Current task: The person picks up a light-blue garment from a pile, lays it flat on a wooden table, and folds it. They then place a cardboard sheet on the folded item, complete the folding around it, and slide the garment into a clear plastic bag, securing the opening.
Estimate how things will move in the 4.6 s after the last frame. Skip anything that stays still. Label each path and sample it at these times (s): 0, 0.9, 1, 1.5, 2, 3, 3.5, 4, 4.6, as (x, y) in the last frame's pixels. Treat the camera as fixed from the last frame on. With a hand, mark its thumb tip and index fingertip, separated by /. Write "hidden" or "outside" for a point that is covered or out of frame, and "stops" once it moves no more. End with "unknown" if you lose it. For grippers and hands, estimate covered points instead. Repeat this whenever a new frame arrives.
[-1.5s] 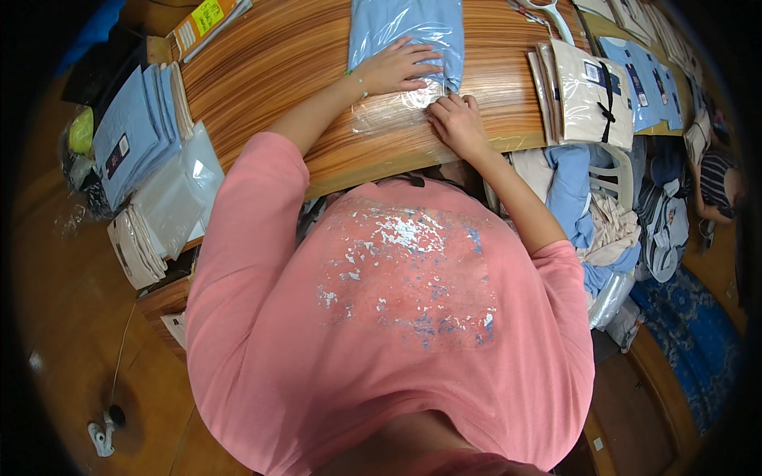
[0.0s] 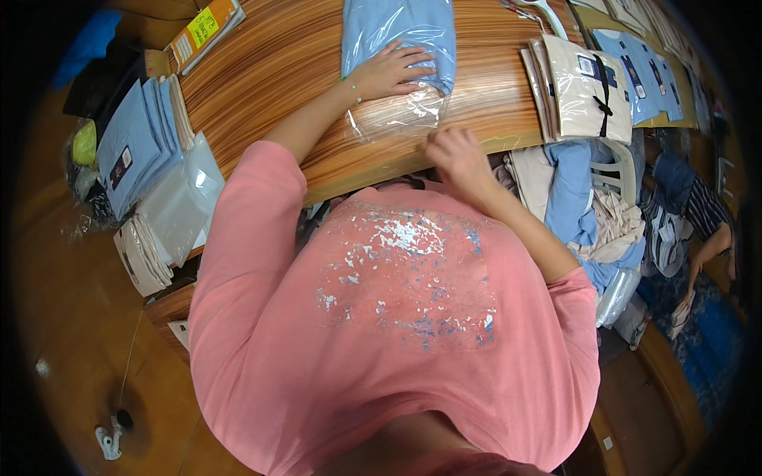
light-blue folded garment in clear plastic bag: (399, 38) (400, 36) (400, 36) (398, 35) (398, 37) (396, 28) (399, 25) stops
left hand: (419, 89)/(435, 71) (419, 87)/(438, 70) (418, 87)/(436, 70) (375, 106)/(389, 93) (344, 100)/(348, 91) (344, 47)/(341, 53) (345, 19)/(352, 24) (352, 15)/(351, 21) (358, 20)/(350, 21)
right hand: (439, 165)/(429, 148) (460, 149)/(456, 140) (462, 155)/(459, 147) (463, 102)/(455, 94) (459, 105)/(453, 97) (449, 42)/(449, 50) (448, 43)/(448, 47) (449, 32)/(448, 36) (444, 29)/(454, 30)

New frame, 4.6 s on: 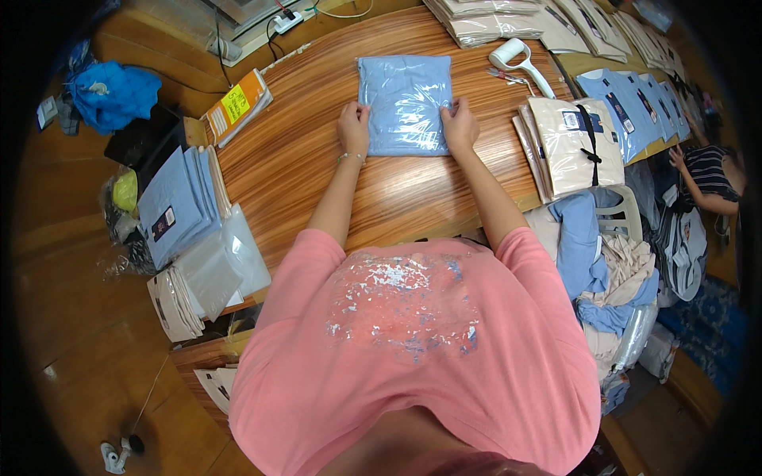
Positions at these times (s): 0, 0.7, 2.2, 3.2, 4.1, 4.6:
light-blue folded garment in clear plastic bag: (406, 105) (407, 104) (411, 123) (415, 134) (419, 166) (414, 160)
left hand: (368, 107)/(362, 108) (369, 117)/(365, 106) (345, 71)/(337, 71) (401, 98)/(385, 88) (402, 133)/(378, 114) (189, 216)/(195, 233)
right hand: (442, 108)/(451, 107) (442, 116)/(446, 102) (432, 50)/(427, 44) (401, 97)/(401, 83) (417, 117)/(418, 95) (413, 115)/(415, 93)

